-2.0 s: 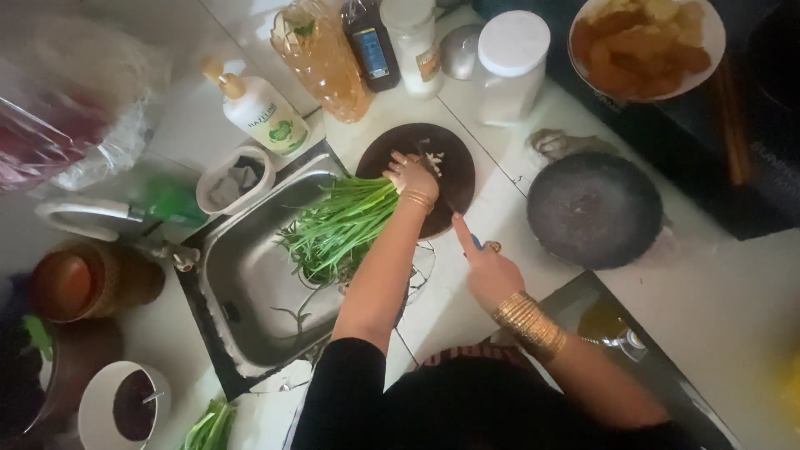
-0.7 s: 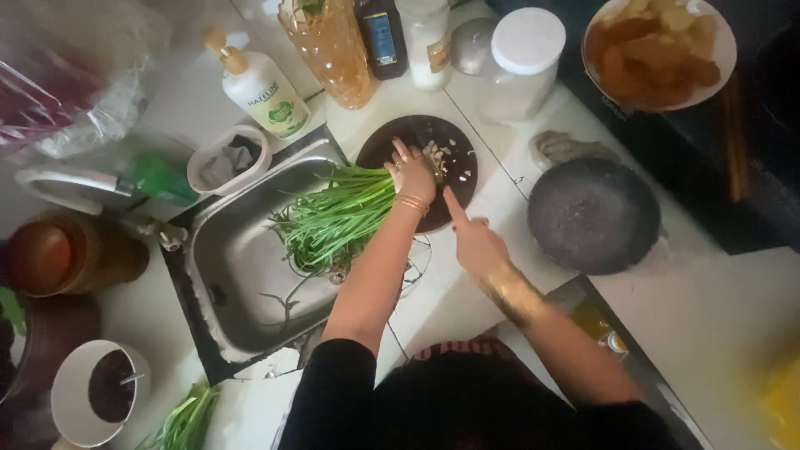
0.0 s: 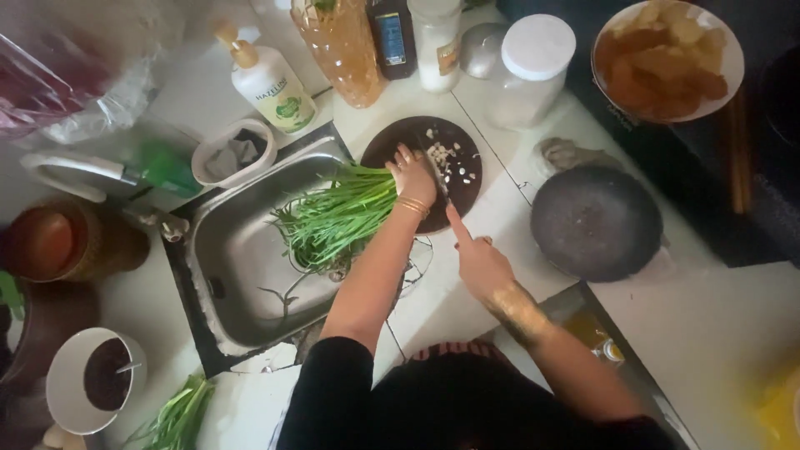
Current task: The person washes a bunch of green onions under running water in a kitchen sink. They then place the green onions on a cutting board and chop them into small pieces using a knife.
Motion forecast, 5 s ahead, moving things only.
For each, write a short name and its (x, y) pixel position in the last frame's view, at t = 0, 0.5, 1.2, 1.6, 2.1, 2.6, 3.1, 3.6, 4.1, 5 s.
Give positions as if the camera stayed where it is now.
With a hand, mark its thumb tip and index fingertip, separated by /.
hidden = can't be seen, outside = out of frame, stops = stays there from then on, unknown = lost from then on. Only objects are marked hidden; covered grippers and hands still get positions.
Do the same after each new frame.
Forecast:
blue-handled knife: (441, 185) (442, 188) (437, 171) (429, 168) (427, 170) (426, 171) (425, 175) (425, 179) (426, 185) (424, 195)
left hand: (420, 169)/(415, 150) (425, 173)/(414, 150) (419, 165)/(416, 153) (421, 176)/(413, 152) (423, 174)/(407, 156) (427, 179)/(404, 157) (408, 173)/(403, 156) (405, 169)/(399, 155) (406, 174)/(398, 158) (401, 176)/(398, 160)
right hand: (467, 252)/(450, 205) (465, 251)/(450, 206) (448, 222)/(439, 179) (445, 218)/(438, 180) (445, 219)/(434, 177) (443, 222)/(431, 181) (442, 232)/(433, 189) (441, 238)/(428, 195) (448, 244)/(427, 197) (449, 254)/(431, 210)

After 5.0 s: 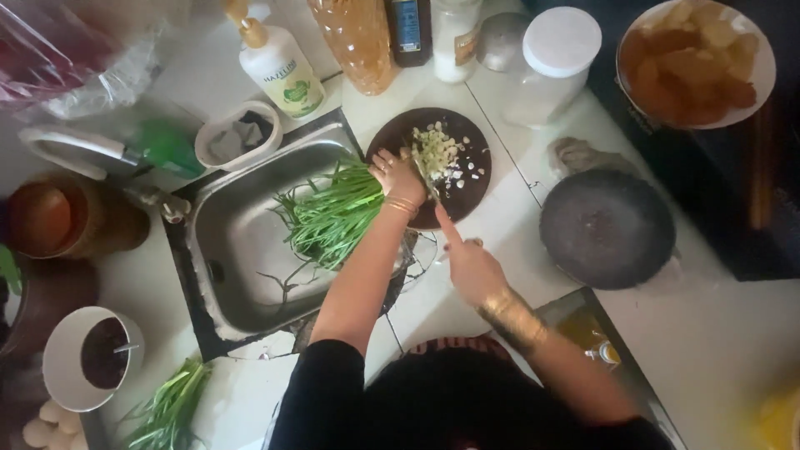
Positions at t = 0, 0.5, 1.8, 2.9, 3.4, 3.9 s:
bunch of green onions: (340, 207) (336, 207) (339, 211) (328, 205) (339, 224) (345, 238)
blue-handled knife: (432, 191) (433, 179) (433, 201) (430, 189) (470, 182) (462, 185)
left hand: (409, 168)/(406, 152) (408, 195)/(401, 152) (402, 175)/(398, 156) (391, 175)/(386, 154) (352, 180)/(344, 173) (378, 189)/(359, 182)
right hand: (455, 253)/(439, 207) (450, 228)/(443, 189) (457, 263)/(439, 214) (451, 234)/(437, 193) (477, 234)/(488, 200) (461, 212)/(478, 194)

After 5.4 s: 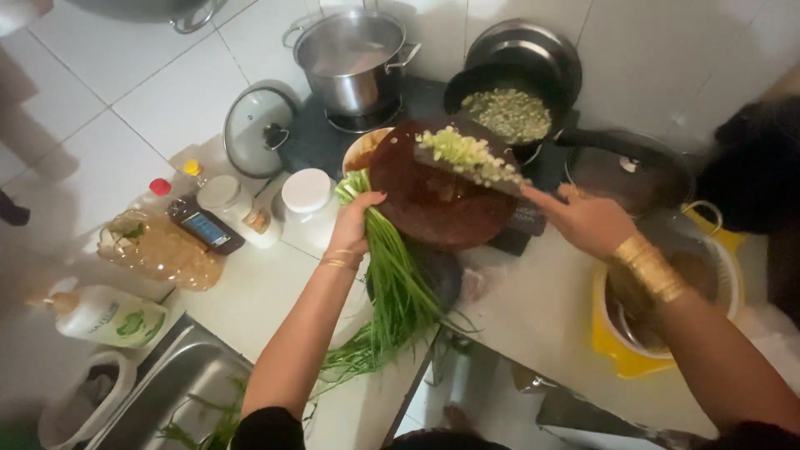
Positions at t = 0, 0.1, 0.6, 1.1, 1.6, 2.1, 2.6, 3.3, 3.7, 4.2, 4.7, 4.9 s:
bunch of green onions: (391, 281) (397, 271) (343, 299) (218, 401) (257, 418) (262, 409) (38, 436) (259, 345) (272, 328) (278, 327) (271, 336) (266, 334)
blue-handled knife: (490, 179) (497, 152) (537, 126) (543, 188) (429, 283) (354, 318) (354, 324) (373, 298) (357, 303) (311, 318) (364, 289) (369, 289)
round dark wooden cutting board: (444, 184) (450, 178) (388, 197) (216, 296) (263, 323) (289, 310) stops
pile of chopped white onion ends: (465, 153) (476, 131) (493, 109) (493, 109) hidden hidden hidden hidden hidden hidden hidden hidden
left hand: (381, 192)/(375, 191) (390, 183)/(383, 184) (315, 217)/(312, 216) (154, 338)/(154, 332) (201, 350)/(207, 347) (229, 337)/(222, 347) (8, 353)/outside (339, 292)/(295, 257) (300, 339)/(257, 287) (290, 339)/(260, 300) (322, 282)/(316, 278) (306, 284)/(303, 281)
right hand: (550, 218)/(522, 190) (554, 193)/(530, 164) (548, 143)/(539, 147) (562, 207)/(548, 237) (455, 308)/(456, 326) (382, 341)/(376, 346) (385, 350)/(384, 361) (401, 335)/(399, 328) (387, 337)/(385, 323) (354, 356)/(353, 336) (393, 329)/(397, 308) (398, 332)/(401, 312)

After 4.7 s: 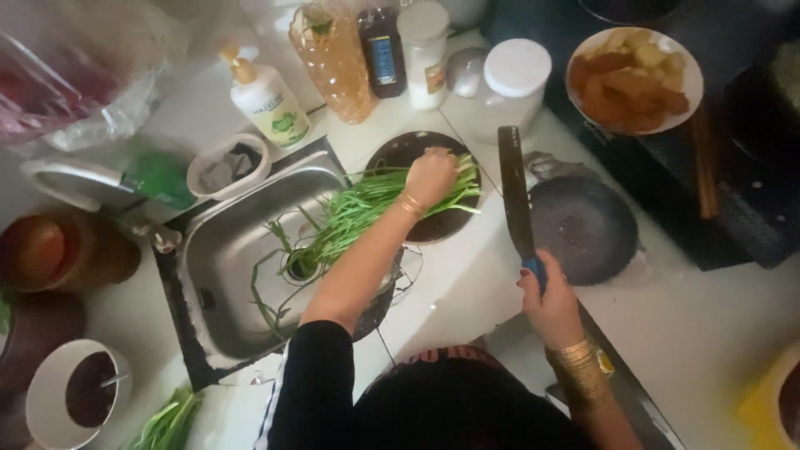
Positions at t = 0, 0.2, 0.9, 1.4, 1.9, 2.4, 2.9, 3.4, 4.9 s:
bunch of green onions: (381, 200) (381, 197) (386, 201) (382, 199) (392, 194) (383, 200) (389, 202) (384, 203) (402, 186)
blue-handled knife: (519, 215) (522, 217) (481, 245) (495, 240) (477, 238) (500, 232) (423, 223) (409, 204) (520, 222)
left hand: (456, 177)/(452, 170) (445, 172)/(443, 167) (420, 231)/(418, 227) (435, 173)/(435, 171) (429, 224)/(428, 218) (436, 161)/(431, 158) (401, 220)/(386, 177) (391, 200)/(389, 192) (450, 242)/(470, 157)
right hand: (531, 273)/(540, 253) (532, 277)/(540, 258) (510, 305)/(507, 273) (513, 295)/(515, 257) (503, 296)/(493, 262) (509, 281)/(512, 250) (455, 283)/(442, 248) (427, 249)/(417, 213) (537, 288)/(540, 250)

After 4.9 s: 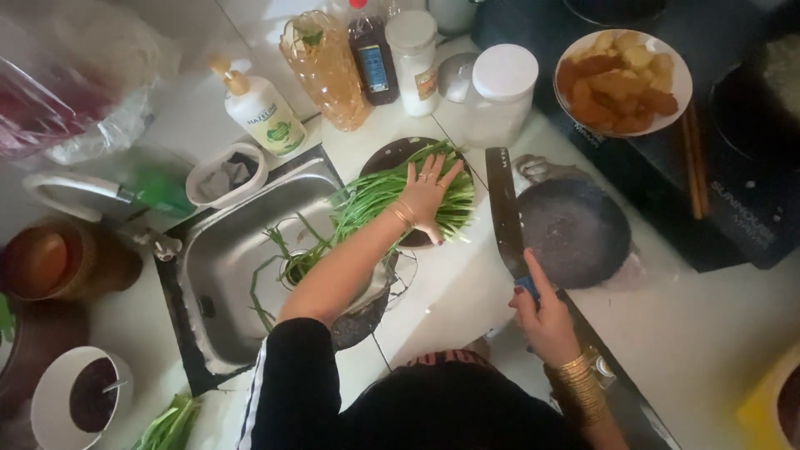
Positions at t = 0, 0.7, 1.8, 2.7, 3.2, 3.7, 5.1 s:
bunch of green onions: (394, 194) (389, 203) (369, 205) (360, 209) (362, 210) (359, 208) (355, 212)
blue-handled knife: (508, 228) (496, 216) (455, 204) (431, 185) (436, 202) (435, 195) (419, 184)
left hand: (442, 248)/(460, 164) (459, 237)/(449, 151) (431, 227)/(412, 152) (415, 184)/(411, 168) (412, 185)/(411, 171) (422, 215)/(409, 169) (405, 183)/(406, 170)
right hand: (525, 294)/(528, 256) (508, 275)/(510, 240) (469, 254)/(461, 217) (447, 231)/(438, 197) (454, 258)/(441, 214) (450, 242)/(443, 206) (435, 225)/(425, 191)

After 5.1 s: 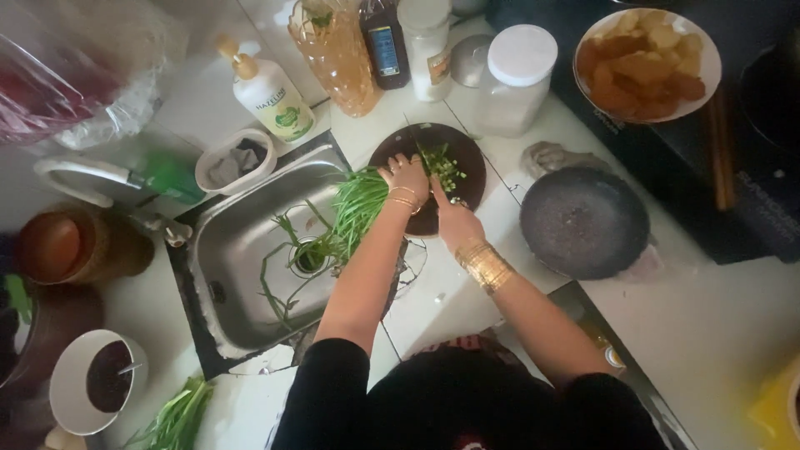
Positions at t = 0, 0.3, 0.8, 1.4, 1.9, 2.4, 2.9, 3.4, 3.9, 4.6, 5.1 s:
blue-handled knife: (429, 171) (444, 197) (424, 175) (431, 193) (430, 187) (430, 186) (432, 201) (416, 184) (411, 177) (412, 177) (422, 199)
left hand: (414, 171)/(415, 157) (425, 200)/(411, 157) (425, 185)/(408, 158) (421, 198)/(404, 160) (415, 194)/(408, 158) (411, 179)/(408, 163) (423, 211)/(402, 163) (408, 203)/(400, 163) (404, 200)/(397, 164) (421, 191)/(399, 161) (405, 194)/(399, 163)
right hand: (444, 214)/(434, 179) (466, 250)/(453, 210) (442, 221)/(432, 186) (449, 243)/(439, 210) (447, 229)/(439, 194) (446, 236)/(439, 200) (456, 261)/(441, 222) (434, 229)/(425, 193) (427, 220)/(420, 189) (429, 222)/(420, 186) (447, 255)/(429, 209)

